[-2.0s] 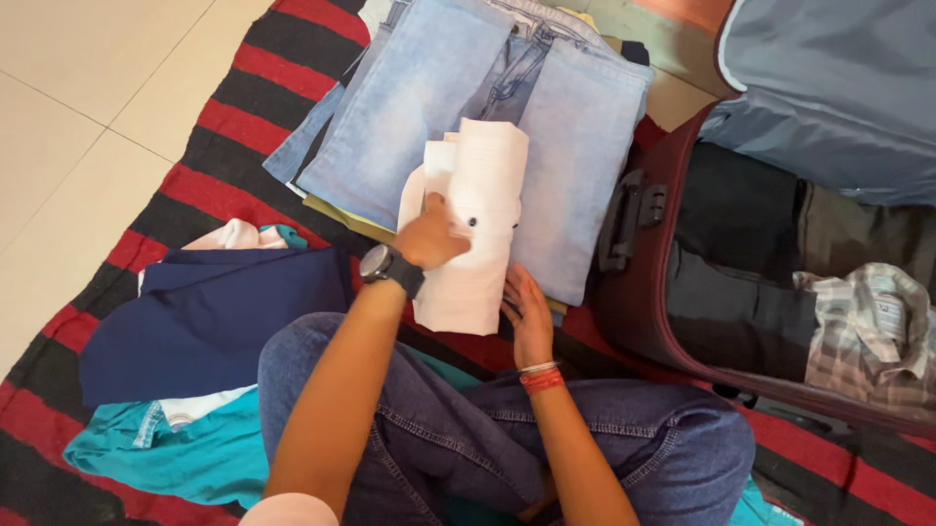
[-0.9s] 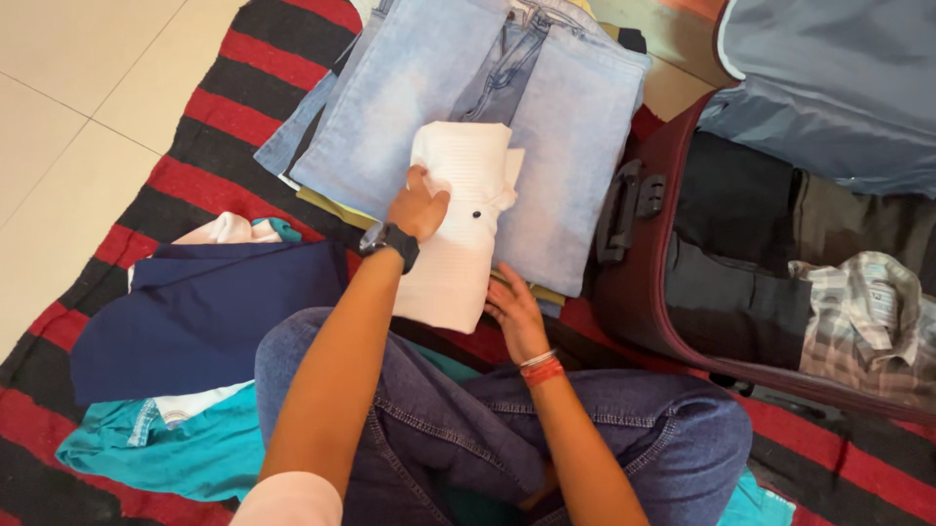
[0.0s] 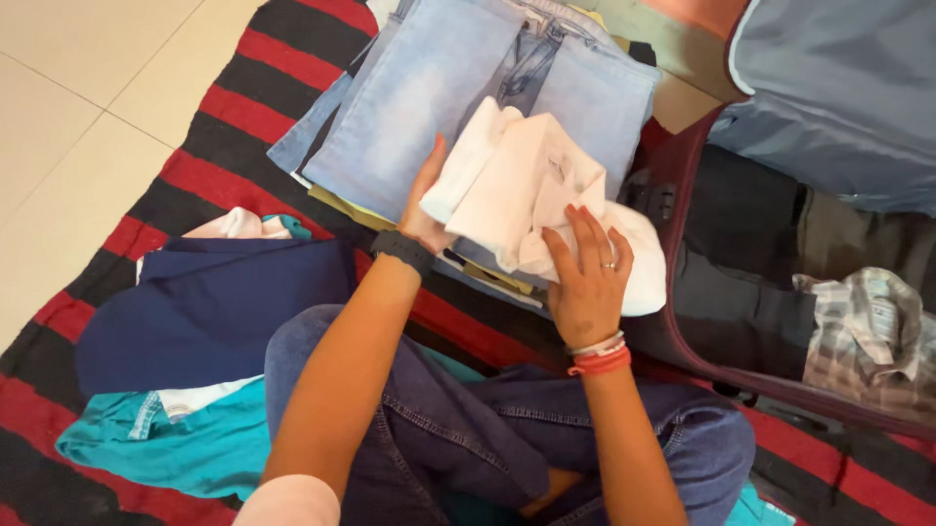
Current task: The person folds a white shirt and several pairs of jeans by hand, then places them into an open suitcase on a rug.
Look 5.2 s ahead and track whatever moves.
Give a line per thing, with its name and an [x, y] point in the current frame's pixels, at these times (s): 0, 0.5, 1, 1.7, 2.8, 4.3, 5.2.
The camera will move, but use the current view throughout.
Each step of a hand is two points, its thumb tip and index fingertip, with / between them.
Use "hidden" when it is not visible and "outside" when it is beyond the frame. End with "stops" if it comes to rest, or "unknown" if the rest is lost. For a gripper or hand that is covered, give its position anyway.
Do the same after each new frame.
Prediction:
white collared shirt: [538, 205] [529, 235] [523, 229] stops
left hand: [434, 147]/[485, 152] [450, 169]/[437, 161] [506, 220]/[482, 226] [478, 198]/[475, 203] [503, 248]/[527, 216] [504, 240]/[506, 238] [511, 239]/[506, 242]
right hand: [561, 276]/[548, 234] [525, 287]/[515, 245] [521, 288]/[516, 242] [504, 269]/[491, 237] [526, 292]/[522, 281] [509, 261]/[516, 255] [508, 256]/[513, 247]

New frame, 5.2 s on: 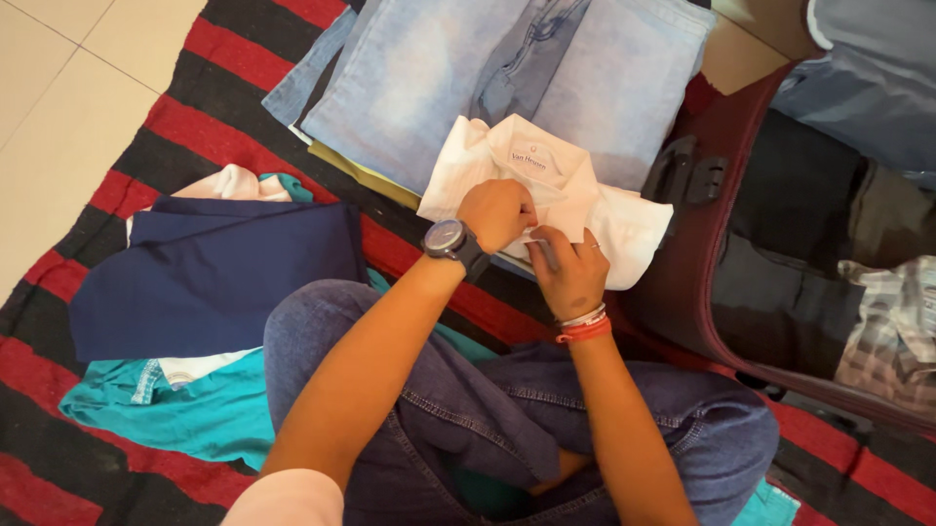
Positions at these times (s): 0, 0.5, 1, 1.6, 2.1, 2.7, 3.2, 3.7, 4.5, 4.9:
left hand: [531, 218]/[525, 221] [521, 237]/[526, 227] [509, 233]/[521, 223] [515, 223]/[522, 225] [516, 226]/[522, 218] [521, 233]/[525, 222] [518, 232]/[529, 216] [500, 190]/[534, 164] [509, 221]/[512, 201] [482, 200]/[486, 187]
right hand: [529, 240]/[535, 232] [531, 242]/[541, 228] [531, 238]/[542, 225] [531, 240]/[540, 230] [536, 235]/[544, 227] [538, 236]/[545, 228] [536, 238]/[544, 231] [549, 231]/[584, 196] [530, 253]/[558, 222] [530, 248]/[547, 231]

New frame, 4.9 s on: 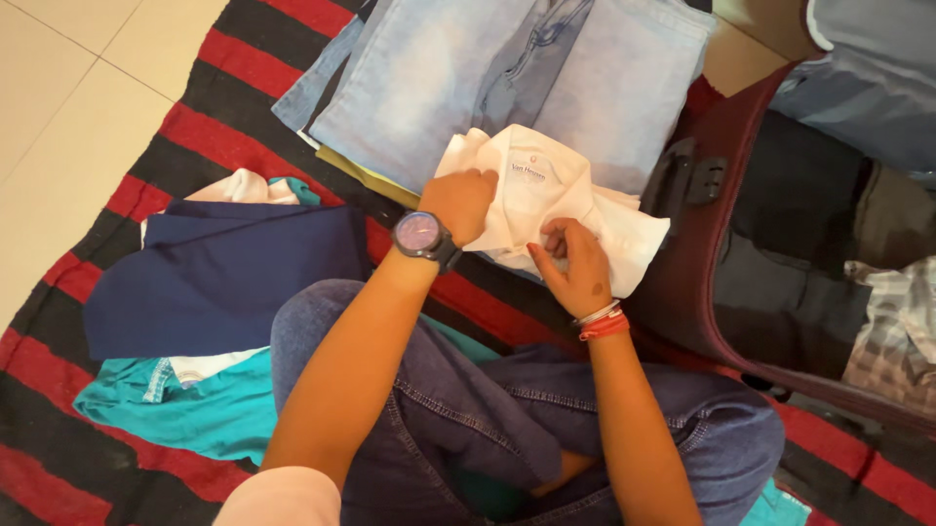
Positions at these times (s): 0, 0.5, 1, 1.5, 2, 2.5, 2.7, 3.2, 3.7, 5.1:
white collared shirt: [544, 210] [539, 211] [540, 206] [537, 205] [537, 227] [542, 217] [543, 215] [544, 218] [542, 248] [721, 280]
left hand: [482, 202]/[487, 189] [503, 216]/[504, 213] [508, 207]/[511, 191] [496, 213]/[505, 180] [460, 173]/[450, 155] [460, 187]/[449, 177] [464, 178]/[444, 180] [472, 184]/[472, 193] [477, 216]/[498, 192] [594, 233]/[600, 219]
right hand: [530, 247]/[546, 230] [518, 261]/[537, 229] [529, 246]/[571, 225] [511, 253]/[525, 224] [590, 305]/[627, 302] [599, 271]/[626, 259] [611, 267]/[633, 260] [626, 271]/[620, 262] [647, 285]/[608, 266] [859, 315]/[865, 287]

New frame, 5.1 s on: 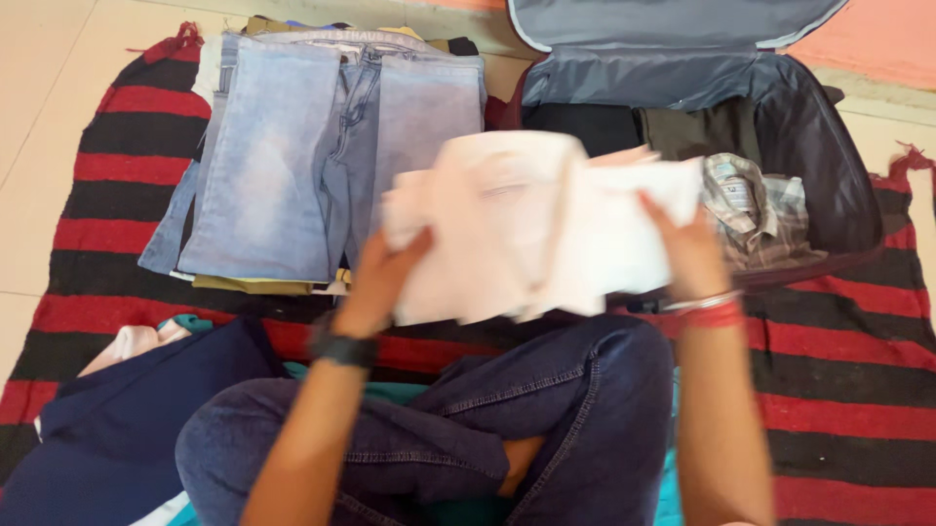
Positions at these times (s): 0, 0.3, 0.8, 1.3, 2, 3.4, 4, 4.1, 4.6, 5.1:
white collared shirt: [538, 231] [658, 202] [637, 233] [621, 236] [619, 243] [605, 253] [604, 250] [602, 250] [605, 250] [631, 248]
left hand: [424, 236]/[429, 224] [589, 201]/[556, 172] [560, 214]/[548, 200] [619, 280]/[617, 205] [594, 291]/[586, 210] [567, 249]/[580, 219] [572, 250]/[558, 210] [560, 228]/[531, 210] [551, 225]/[534, 206] [560, 247]/[554, 215]
right hand: [643, 214]/[637, 194] [733, 182]/[734, 193] [688, 210]/[694, 212] [684, 226]/[680, 218] [639, 256]/[678, 198] [611, 293]/[631, 221] [606, 301]/[634, 221] [607, 301]/[634, 222] [603, 295]/[634, 216] [585, 293]/[562, 212]

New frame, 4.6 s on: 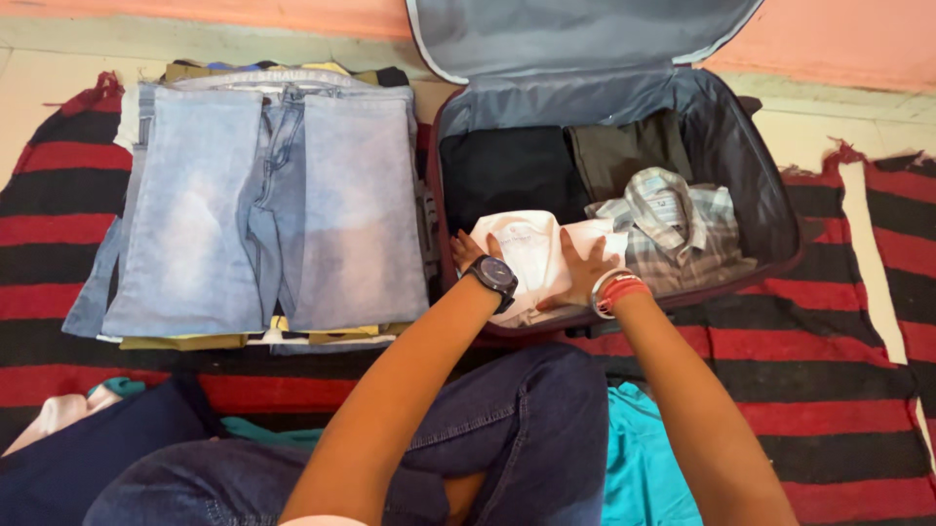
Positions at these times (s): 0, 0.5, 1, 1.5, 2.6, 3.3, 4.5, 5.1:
white collared shirt: [544, 266] [564, 264] [553, 259] [556, 257] [575, 258] [576, 257] [561, 261] [561, 261]
left hand: [493, 245]/[475, 227] [498, 268]/[490, 236] [425, 421]/[438, 378] [403, 431]/[402, 392] [411, 430]/[407, 390] [393, 347]/[401, 336] [294, 308]/[272, 301] [259, 284]/[192, 269]
right hand: [540, 313]/[565, 232] [520, 313]/[490, 235] [509, 320]/[470, 266] [505, 309]/[474, 255] [533, 297]/[566, 228] [542, 287]/[580, 229] [367, 364]/[361, 319] [371, 358]/[363, 316]

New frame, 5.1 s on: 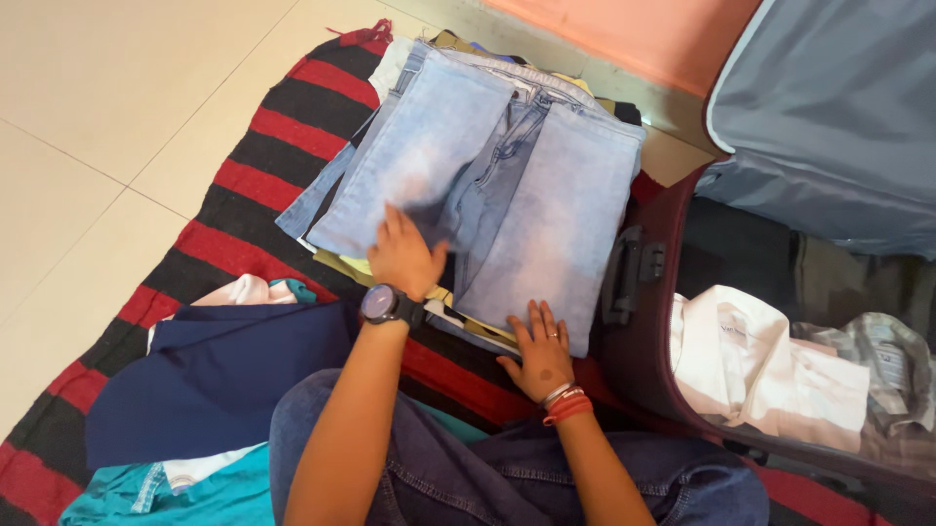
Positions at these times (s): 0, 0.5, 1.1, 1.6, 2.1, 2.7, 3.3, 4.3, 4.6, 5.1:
light blue faded jeans: [487, 197] [485, 210] [480, 201] [481, 204] [481, 196] [481, 198] [486, 197] [485, 228] [476, 228] [476, 229]
left hand: [445, 250]/[399, 213] [433, 225]/[396, 175] [400, 264]/[376, 234] [423, 294]/[409, 262] [426, 303]/[407, 263] [397, 250]/[406, 234] [385, 249]/[395, 220] [398, 201]/[373, 148] [471, 349]/[466, 319] [468, 321]/[458, 298]
right hand: [502, 358]/[511, 316] [528, 337]/[528, 318] [517, 342]/[546, 303] [537, 350]/[562, 315] [549, 329]/[558, 306] [541, 339]/[545, 313] [553, 323]/[554, 307] [567, 334]/[593, 299] [515, 334]/[533, 298] [501, 345]/[523, 306]

